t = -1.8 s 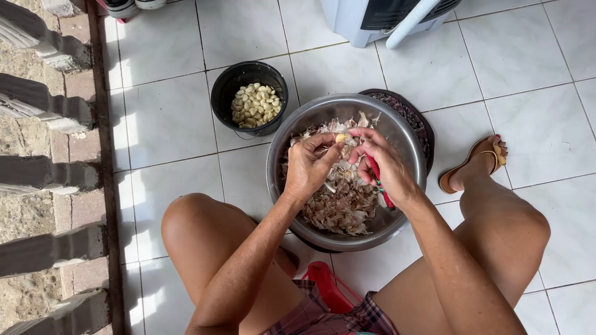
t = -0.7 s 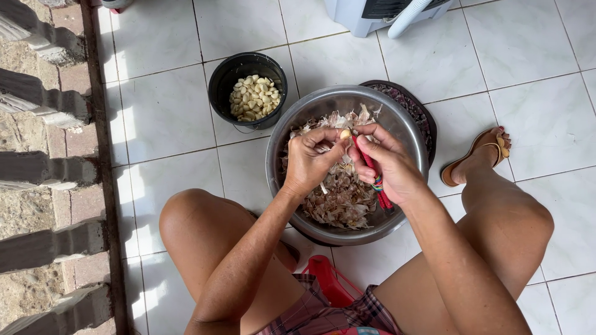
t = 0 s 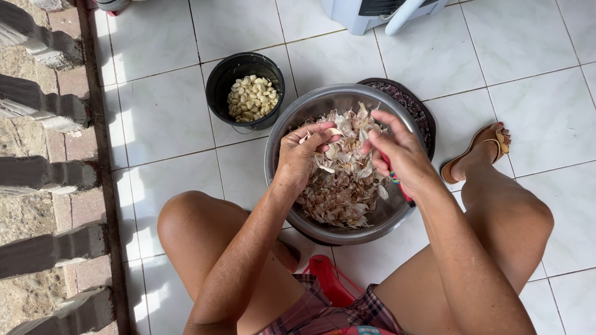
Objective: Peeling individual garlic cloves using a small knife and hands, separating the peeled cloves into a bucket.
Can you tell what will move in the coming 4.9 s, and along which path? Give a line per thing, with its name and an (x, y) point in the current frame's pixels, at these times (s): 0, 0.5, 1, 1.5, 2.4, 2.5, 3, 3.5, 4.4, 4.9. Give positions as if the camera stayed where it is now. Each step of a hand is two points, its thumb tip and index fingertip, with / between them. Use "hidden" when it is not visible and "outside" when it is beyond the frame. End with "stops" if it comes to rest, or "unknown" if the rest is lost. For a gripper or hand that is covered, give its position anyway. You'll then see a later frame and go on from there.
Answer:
small red-handled knife: (393, 173) (368, 165) (372, 164) (391, 162) (386, 152) (393, 148) (379, 155) stops
garlic bulb piece with stem: (318, 158) (324, 161) (324, 163) (321, 160) (323, 181) (315, 181) (320, 171) (320, 171) (334, 138) (348, 151)
left hand: (333, 132)/(332, 124) (336, 133)/(336, 124) (337, 131)/(339, 124) (342, 144)/(339, 127) (350, 159)/(350, 154) (345, 152)/(345, 153) (347, 152)/(343, 142) (346, 148)/(346, 143) (331, 157)/(336, 116) (350, 160)/(348, 140)
right hand: (374, 133)/(368, 118) (355, 136)/(346, 129) (362, 135)/(352, 130) (386, 129)/(371, 116) (361, 137)/(360, 140) (370, 132)/(369, 134) (355, 144)/(355, 141) (354, 145)/(355, 145) (351, 146)/(359, 138) (349, 154)/(353, 147)

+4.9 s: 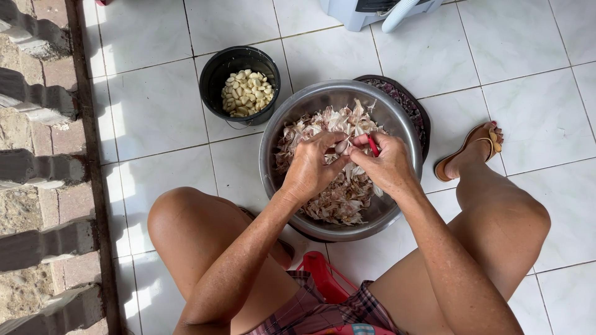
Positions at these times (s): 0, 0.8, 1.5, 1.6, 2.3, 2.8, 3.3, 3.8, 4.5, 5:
small red-handled knife: (374, 149) (384, 151) (363, 152) (363, 152) (375, 170) (371, 170) (375, 170) (373, 166) stops
garlic bulb piece with stem: (345, 147) (357, 129) hidden hidden hidden hidden hidden hidden hidden hidden
garlic clove: hidden (324, 132) (338, 134) (339, 134) (339, 140) (341, 142) (332, 127) (340, 132) (336, 125) (336, 127)
left hand: (346, 156)/(345, 136) (342, 131)/(335, 127) (344, 139)/(343, 129) (344, 140)/(343, 129) (340, 145)/(336, 133) (341, 144)/(339, 135) (331, 136)/(329, 127) (339, 139)/(337, 128) (335, 133)/(337, 125) (336, 135)/(335, 128)
right hand: (346, 149)/(349, 143) (363, 132)/(364, 125) (347, 150)/(344, 127) (348, 149)/(345, 127) (354, 144)/(346, 137) (358, 141)/(347, 137) (354, 138)/(352, 121) (360, 136)/(351, 127) (350, 140)/(343, 127) (354, 138)/(344, 129)

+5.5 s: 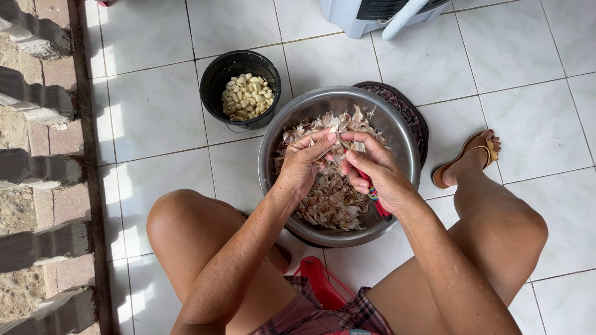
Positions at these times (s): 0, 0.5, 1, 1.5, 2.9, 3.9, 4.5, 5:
small red-handled knife: (369, 181) (370, 175) (382, 182) (376, 169) (370, 153) (358, 154) (354, 153) (372, 171)
garlic clove: (333, 132) (337, 136) (335, 139) (346, 137) hidden hidden hidden hidden
left hand: (334, 136)/(334, 130) (344, 144)/(340, 133) (340, 147)/(336, 138) (346, 145)/(349, 135) (348, 159)/(349, 147) (341, 144)/(341, 139) (337, 147)/(335, 141) (338, 150)/(342, 140)
right hand: (347, 152)/(340, 138) (354, 145)/(344, 140) (358, 150)/(352, 132) (363, 136)/(356, 131) (352, 159)/(353, 155) (355, 155)/(348, 128) (349, 152)/(344, 140) (365, 145)/(357, 138)

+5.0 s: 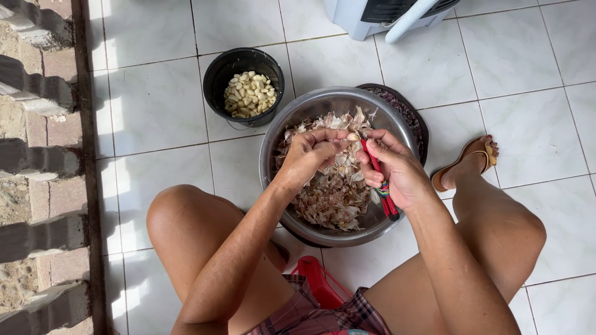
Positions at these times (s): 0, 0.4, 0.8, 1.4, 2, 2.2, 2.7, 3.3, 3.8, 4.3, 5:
small red-handled knife: (376, 169) (397, 167) (372, 174) (367, 169) (376, 174) (376, 171) (399, 163) (370, 166) (383, 154) (372, 173) (374, 174)
garlic clove: (352, 137) (342, 134) (343, 130) (340, 132) (342, 137) (345, 139) (338, 135) hidden hidden hidden hidden
garlic clove: hidden hidden hidden hidden hidden hidden hidden (329, 135) (340, 140) stops
left hand: (343, 146)/(347, 137) (338, 139)/(338, 130) (341, 141)/(339, 130) (347, 142)/(341, 135) (342, 148)/(340, 133) (346, 146)/(345, 135) (340, 139)/(338, 129) (332, 138)/(333, 101) (350, 144)/(345, 135) (340, 140)/(343, 131) (348, 142)/(340, 134)
right hand: (370, 143)/(361, 136) (388, 128)/(380, 117) (357, 146)/(349, 129) (360, 141)/(347, 131) (360, 144)/(352, 130) (365, 141)/(355, 132) (395, 121)/(389, 107) (346, 142)/(348, 139) (362, 151)/(362, 137) (362, 142)/(352, 137) (358, 143)/(350, 136)

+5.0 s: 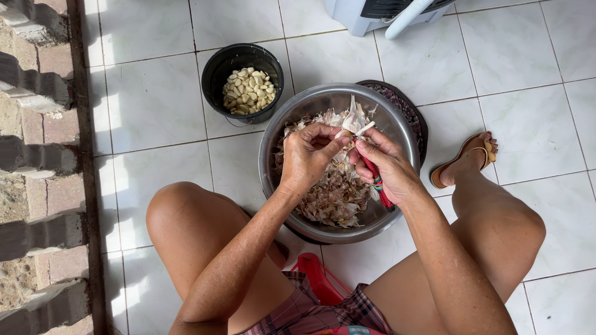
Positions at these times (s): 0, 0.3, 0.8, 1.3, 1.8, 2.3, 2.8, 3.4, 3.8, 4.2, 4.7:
small red-handled knife: (374, 172) (373, 173) (370, 168) (370, 173) (383, 175) (372, 171) (367, 170) (395, 165) (374, 173) stops
left hand: (348, 140)/(340, 133) (347, 141)/(341, 134) (351, 141)/(345, 130) (346, 138)/(342, 131) (339, 135)/(335, 120) (342, 136)/(335, 119) (338, 136)/(332, 120) (348, 142)/(343, 130) (342, 139)/(336, 127) stops
right hand: (358, 141)/(350, 134) (356, 142)/(353, 140) (362, 137)/(358, 134) (362, 140)/(354, 138) (361, 143)/(356, 131) (355, 142)/(346, 131) (360, 138)/(345, 129) (380, 131)/(370, 117) (356, 147)/(347, 130) (362, 142)/(349, 131) (359, 142)/(346, 133)

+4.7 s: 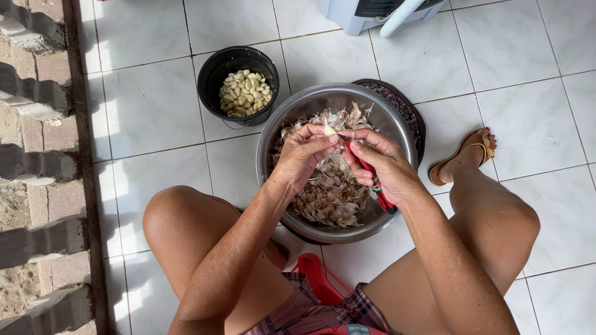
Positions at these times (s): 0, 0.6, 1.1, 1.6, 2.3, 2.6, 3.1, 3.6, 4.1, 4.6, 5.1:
small red-handled knife: (370, 171) (374, 176) (376, 170) (378, 176) (400, 166) (397, 148) (392, 147) (407, 146) (419, 147) (428, 148) (394, 130)
garlic clove: (330, 131) (335, 137) (336, 133) (348, 134) (341, 143) (345, 148) hidden hidden hidden hidden hidden
left hand: (335, 137)/(330, 132) (338, 150)/(337, 133) (339, 141)/(337, 126) (336, 133)/(337, 120) (344, 148)/(346, 134) (346, 153)/(347, 130) (307, 126)/(330, 134) (337, 200)/(340, 172) (330, 212)/(323, 209) (334, 179)/(311, 180) (349, 141)/(341, 134)
right hand: (352, 143)/(340, 134) (350, 146)/(343, 127) (358, 135)/(351, 129) (359, 134)/(353, 124) (388, 123)/(385, 107) (376, 129)/(377, 127) (378, 142)/(370, 127) (383, 143)/(385, 140) (405, 144)/(399, 142) (412, 140)/(407, 141) (383, 127)/(381, 122)

